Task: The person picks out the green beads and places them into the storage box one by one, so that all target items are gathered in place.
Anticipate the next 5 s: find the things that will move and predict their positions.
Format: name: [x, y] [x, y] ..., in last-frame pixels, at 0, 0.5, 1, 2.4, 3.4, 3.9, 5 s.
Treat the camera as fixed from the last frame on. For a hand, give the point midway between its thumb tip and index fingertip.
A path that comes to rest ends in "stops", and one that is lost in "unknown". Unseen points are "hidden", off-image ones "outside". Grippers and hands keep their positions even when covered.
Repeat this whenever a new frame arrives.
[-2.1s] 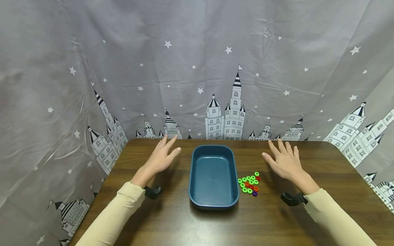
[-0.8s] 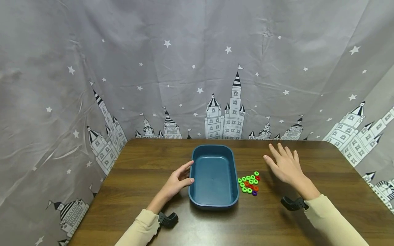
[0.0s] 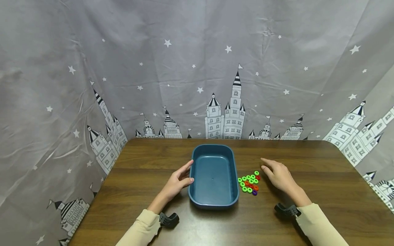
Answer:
green ring bead: [257, 173] [257, 173] [257, 173] [258, 170] [237, 161] [220, 166] [200, 178]
right hand: [254, 162] [251, 169] [249, 172] [250, 170] [229, 162] [211, 166] [192, 177]

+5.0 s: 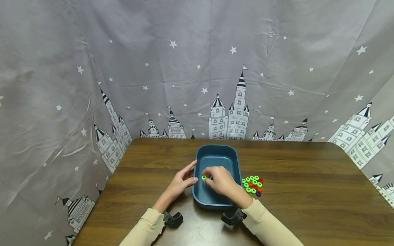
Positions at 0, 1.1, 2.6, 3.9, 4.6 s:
green ring bead: [204, 178] [205, 188] stops
right hand: [195, 177] [198, 189] [203, 176] [247, 171] [249, 175]

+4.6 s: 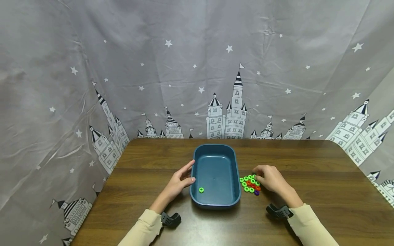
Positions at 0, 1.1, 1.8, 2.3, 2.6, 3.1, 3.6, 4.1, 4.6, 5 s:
green ring bead: [254, 176] [253, 176] [253, 176] [254, 172] [254, 171] [253, 168] [249, 166] [238, 165] [224, 168] [211, 173]
right hand: [247, 174] [247, 175] [246, 175] [246, 173] [246, 171] [245, 168] [240, 166] [230, 166] [215, 168] [203, 173]

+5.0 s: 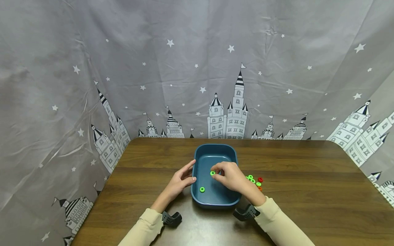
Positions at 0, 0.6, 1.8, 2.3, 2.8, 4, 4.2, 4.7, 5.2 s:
green ring bead: [212, 173] [207, 175] [207, 183] [207, 185] [204, 185] stops
right hand: [204, 173] [198, 175] [199, 183] [199, 185] [199, 185] [199, 177] [204, 172] [224, 163] [240, 166]

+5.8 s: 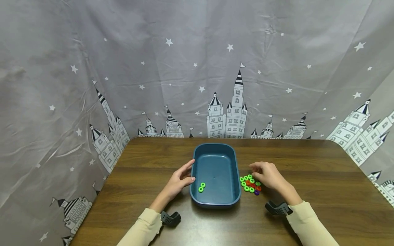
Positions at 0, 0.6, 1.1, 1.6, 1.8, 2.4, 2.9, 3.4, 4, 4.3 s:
green ring bead: [250, 176] [250, 176] [250, 176] [250, 176] [250, 176] [250, 175] [250, 172] [248, 168] [238, 163] [230, 162]
right hand: [243, 170] [243, 174] [242, 176] [242, 176] [241, 176] [242, 176] [242, 172] [239, 168] [230, 164] [222, 163]

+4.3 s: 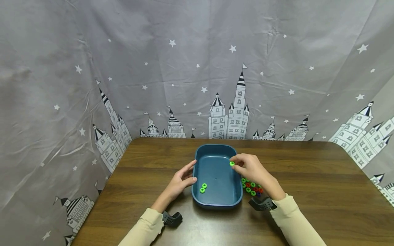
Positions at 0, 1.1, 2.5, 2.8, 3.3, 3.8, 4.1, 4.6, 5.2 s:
green ring bead: [232, 163] [209, 178] [208, 186] stops
right hand: [224, 164] [200, 178] [203, 185] [202, 186] [202, 183] [213, 169] [228, 166] [239, 169] [240, 173]

